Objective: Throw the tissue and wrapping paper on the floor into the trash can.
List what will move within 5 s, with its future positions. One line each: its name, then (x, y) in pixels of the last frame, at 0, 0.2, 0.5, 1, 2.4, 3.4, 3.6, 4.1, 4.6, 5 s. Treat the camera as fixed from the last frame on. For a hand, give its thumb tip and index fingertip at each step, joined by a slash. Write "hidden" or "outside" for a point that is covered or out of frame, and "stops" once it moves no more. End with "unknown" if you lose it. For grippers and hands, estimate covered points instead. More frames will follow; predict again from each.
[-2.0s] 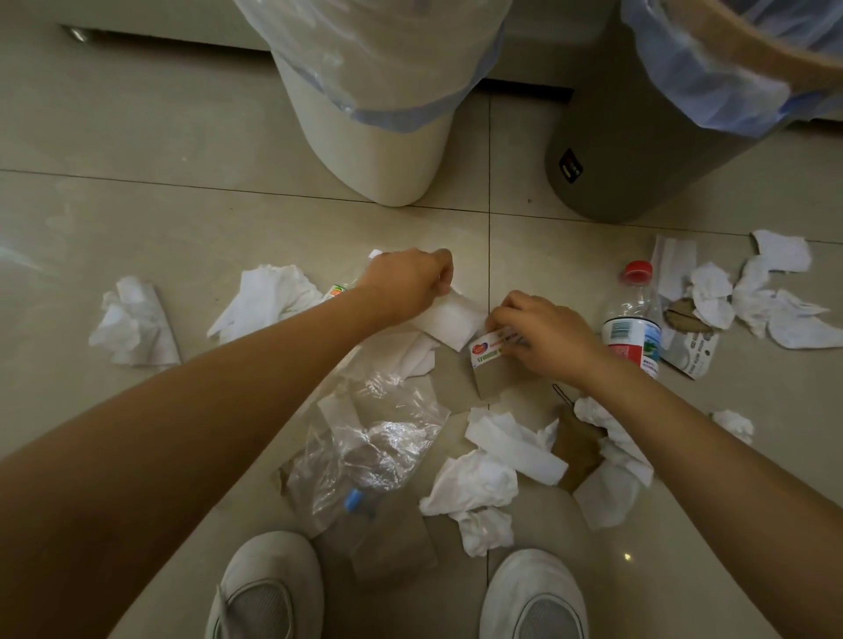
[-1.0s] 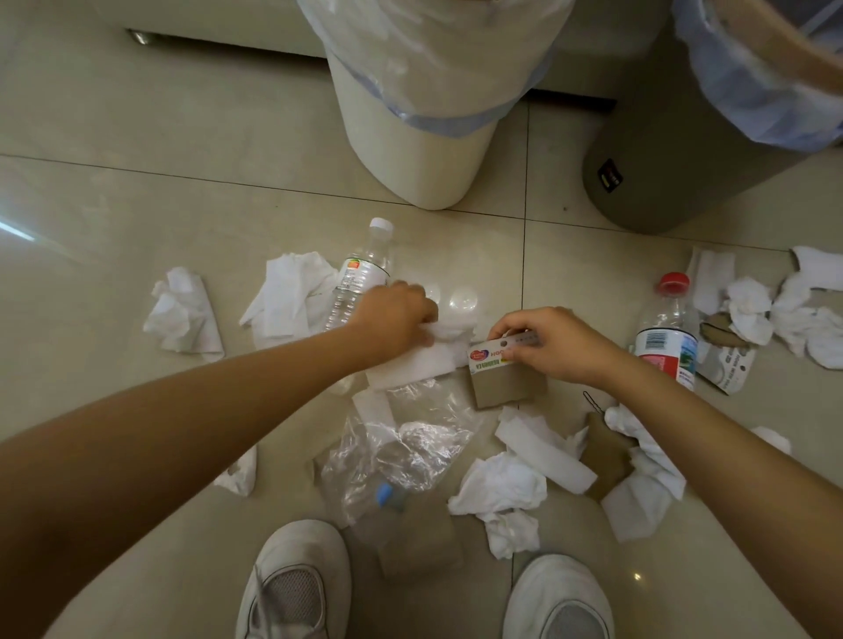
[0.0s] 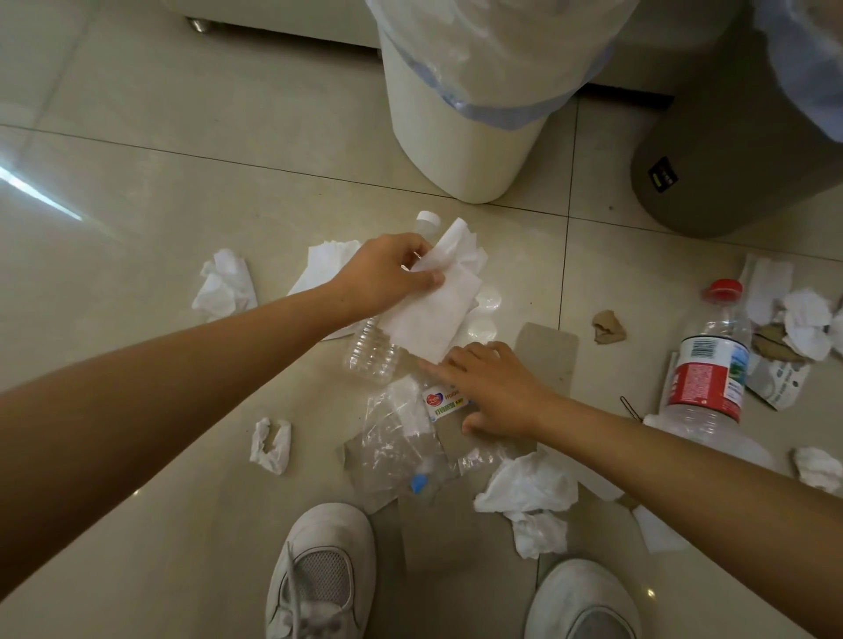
packaging card with red logo: (454, 411) (457, 407) (477, 365) (560, 218) outside hidden hidden hidden hidden hidden
clear plastic wrapper: (415, 435) (422, 431) (428, 375) (492, 166) hidden hidden hidden hidden hidden hidden
large white tissue sheet: (437, 296) (436, 294) (440, 274) (446, 126) outside hidden hidden hidden hidden hidden
square cardboard piece: (545, 356) (545, 356) (545, 356) (545, 356) (545, 356) (538, 369) (534, 369) (556, 340) (633, 316) (630, 312)
small brown cardboard scrap: (607, 327) (607, 327) (607, 327) (607, 327) (607, 327) hidden hidden (631, 332) (789, 330) hidden
crumpled tissue with brown cardboard scrap: (797, 329) (797, 329) (797, 329) (797, 329) (797, 329) (797, 329) (797, 329) (797, 329) (808, 310) (782, 325)
left hand: (442, 273)/(434, 268) (440, 272)/(432, 268) (434, 255)/(439, 244) (429, 103)/(444, 59) outside (539, 381)/(566, 322) (529, 376)/(569, 320) (584, 317)/(582, 308) (693, 291)/(684, 280) (697, 285)/(692, 277)
right hand: (459, 421)/(423, 357) (465, 412)/(432, 357) (489, 353)/(453, 333) (585, 190)/(577, 141) outside (606, 355)/(585, 319) (603, 346)/(586, 319) (634, 329)/(619, 311) (782, 337)/(786, 309) (750, 346)/(794, 303)

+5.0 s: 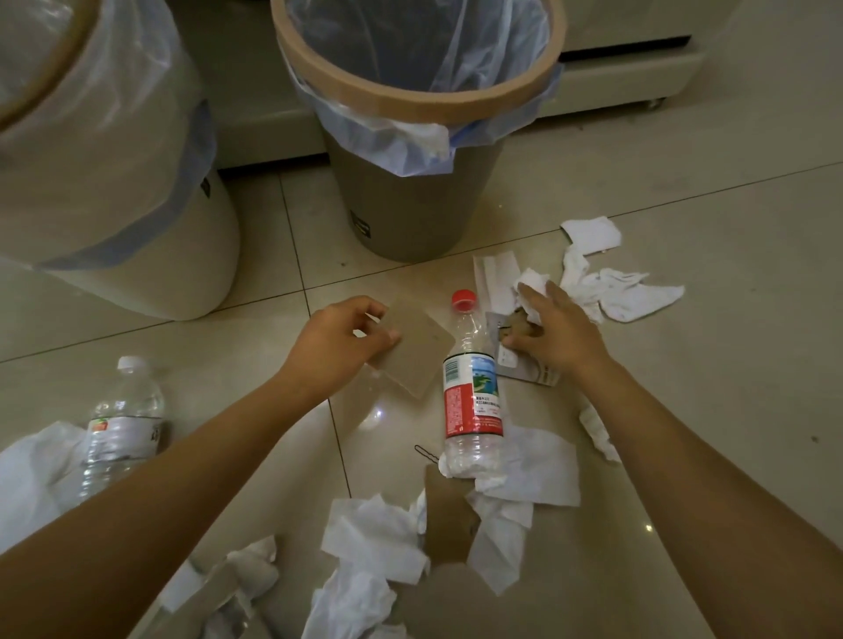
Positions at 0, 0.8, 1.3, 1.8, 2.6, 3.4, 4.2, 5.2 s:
square cardboard piece: (412, 347) (397, 341) (288, 239) outside hidden hidden hidden hidden
crumpled tissue with brown cardboard scrap: (527, 306) (510, 305) (393, 238) outside hidden hidden hidden hidden
folded white tissue: (497, 281) (497, 281) (497, 281) (497, 281) (497, 281) (497, 281) (489, 284) (538, 368)
long crumpled white tissue: (616, 291) (616, 291) (616, 291) (616, 291) (616, 291) (616, 291) (608, 286) (562, 286)
left hand: (399, 326)/(396, 318) (380, 339)/(381, 310) (221, 240)/(206, 192) outside outside (450, 351)/(448, 287) (531, 361)/(517, 283) (554, 357)/(560, 347)
right hand: (506, 339)/(522, 286) (506, 322)/(497, 290) (389, 275)/(379, 196) outside (42, 205)/(10, 116) (516, 356)/(526, 310) (572, 292)/(599, 267) (556, 306)/(560, 276)

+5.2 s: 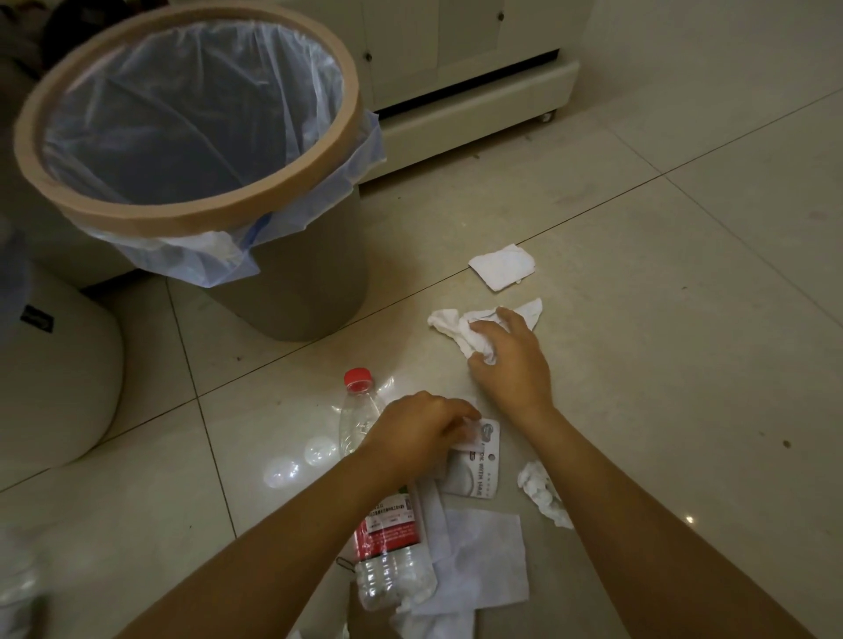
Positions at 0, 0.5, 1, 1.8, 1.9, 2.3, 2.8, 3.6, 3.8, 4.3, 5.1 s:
folded white tissue: (464, 432) (453, 423) (453, 496) (423, 416) (422, 415) (417, 427) (373, 395) outside outside hidden hidden
white hook package: (472, 461) (472, 461) (476, 506) (444, 422) (444, 422) (439, 422) (378, 372) hidden hidden hidden hidden
long crumpled white tissue: (481, 329) (479, 331) (465, 346) (474, 282) (476, 278) (484, 283) (448, 334) outside outside outside hidden
small square white tissue: (502, 266) (502, 266) (502, 266) (519, 231) (522, 227) (516, 231) hidden hidden hidden hidden hidden
left hand: (473, 421)/(482, 404) (450, 415)/(455, 390) (432, 495)/(440, 433) (433, 408)/(418, 384) (429, 409)/(422, 395) (417, 429)/(416, 402) (373, 394)/(367, 362) unknown
right hand: (475, 355)/(474, 321) (471, 357)/(474, 327) (472, 358)/(469, 325) (474, 285)/(485, 248) (471, 282)/(500, 223) (467, 295)/(495, 238) (433, 353)/(438, 325) outside unknown

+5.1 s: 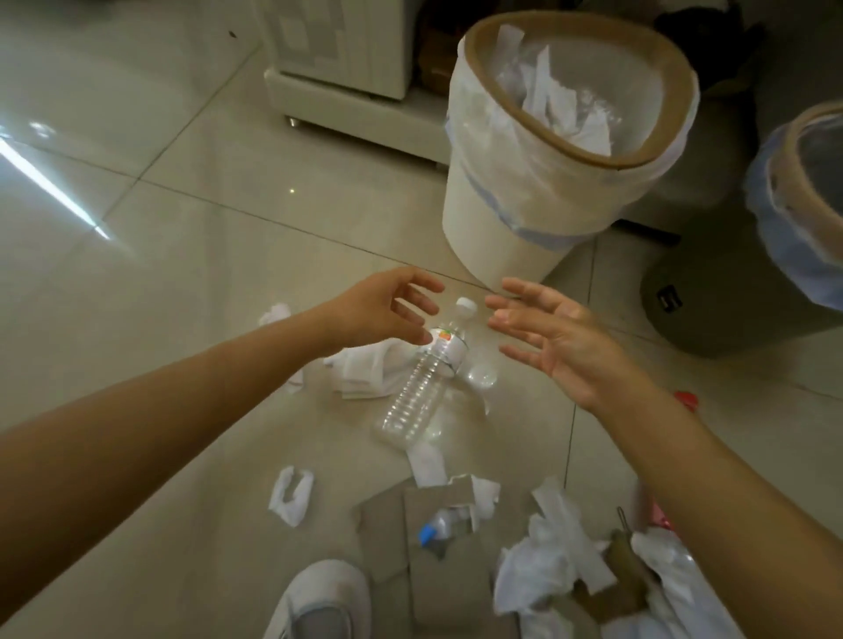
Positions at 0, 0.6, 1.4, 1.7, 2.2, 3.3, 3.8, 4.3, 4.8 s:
layered wad of white tissue: (369, 368) (384, 360) (497, 395) (513, 422) (507, 419) (589, 58) (587, 79) (545, 88) hidden
bunch of crumpled white tissues: (551, 553) (551, 553) (551, 553) (543, 549) (528, 532) (646, 29) (659, 39) (622, 88) hidden
left hand: (428, 342)/(441, 291) (372, 377)/(407, 338) (459, 378)/(490, 370) (475, 397)/(513, 393) (466, 399)/(508, 392) (566, 69)/(599, 28) (579, 86)/(602, 9) (404, 278)/(414, 217) (284, 384)/(275, 317)
right hand: (497, 319)/(499, 282) (464, 360)/(465, 331) (498, 484)/(489, 438) (532, 572)/(530, 493) (573, 579)/(552, 535) (647, 37)/(635, 45) (591, 89)/(592, 44) (451, 281)/(445, 235) (362, 406)/(348, 355)

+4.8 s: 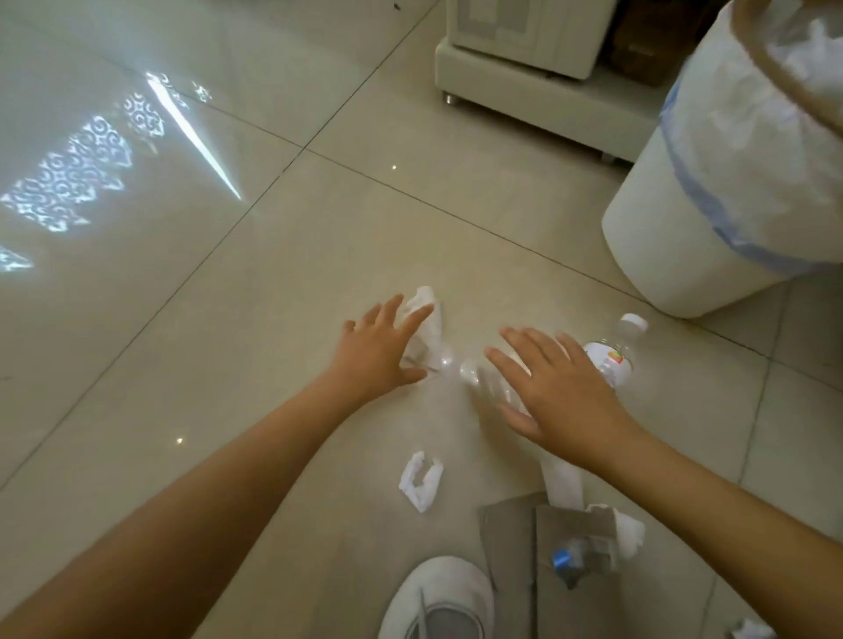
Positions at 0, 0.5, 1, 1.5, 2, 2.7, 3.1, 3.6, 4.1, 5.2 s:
crumpled white tissue: (421, 329) (422, 375) (427, 392) (476, 414) (480, 469) (536, 527) (537, 506) (527, 509) (536, 398) outside
small U-shaped tissue: (421, 481) (421, 481) (424, 483) (467, 477) (478, 498) (521, 577) (526, 572) (509, 582) (575, 494) hidden
folded white tissue strip: (562, 482) (562, 482) (562, 482) (552, 470) (625, 514) (592, 557) (599, 550) (580, 550) (666, 472) outside
torn cardboard packaging with blue piece: (564, 564) (564, 564) (564, 564) (564, 564) (564, 564) (564, 564) (567, 605) (566, 608) (613, 487) outside
left hand: (427, 370)/(427, 302) (403, 365)/(425, 351) (411, 501)/(436, 421) (449, 471)/(481, 449) (460, 469)/(487, 452) (504, 538)/(557, 502) (557, 538)/(535, 442) (536, 540)/(518, 500) (560, 440)/(554, 391) outside
right hand: (509, 411)/(502, 355) (526, 432)/(508, 381) (571, 523)/(565, 475) (547, 508)/(546, 477) (642, 489)/(625, 480) (622, 534)/(612, 516) (598, 557)/(658, 524) (583, 549)/(643, 508) (671, 491)/(702, 455) outside

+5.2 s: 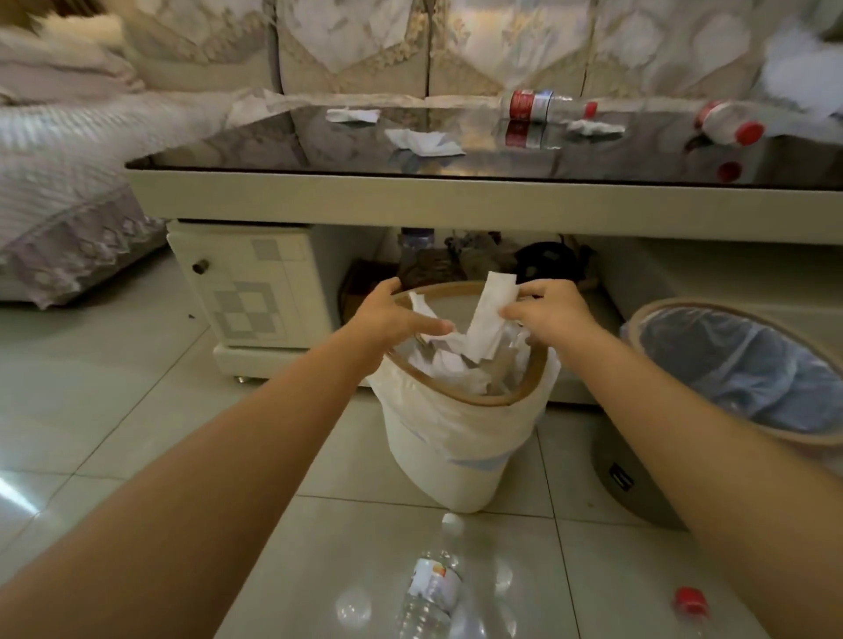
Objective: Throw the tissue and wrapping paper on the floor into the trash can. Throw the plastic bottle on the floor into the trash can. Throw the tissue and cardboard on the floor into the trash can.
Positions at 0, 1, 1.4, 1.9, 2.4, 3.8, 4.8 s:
white-capped clear bottle: (432, 590) (432, 590) (446, 569) (518, 635) (603, 482) (767, 408) (767, 408)
red-capped bottle with red label: (693, 617) (693, 617) (693, 617) outside (787, 472) (765, 409) hidden
crumpled white tissue: (428, 323) (415, 339) stops
folded white tissue strip: (489, 316) (488, 351) stops
left hand: (453, 326)/(403, 283) (499, 631)/(496, 545) (470, 633)/(456, 550) outside/(502, 551) (643, 513)/(575, 393) (734, 348)/(674, 296) outside/(679, 592)
right hand: (501, 311)/(501, 297) (561, 634)/(548, 562) outside outside/(705, 608) (734, 489)/(738, 375) (747, 352)/(773, 305) outside/(704, 625)

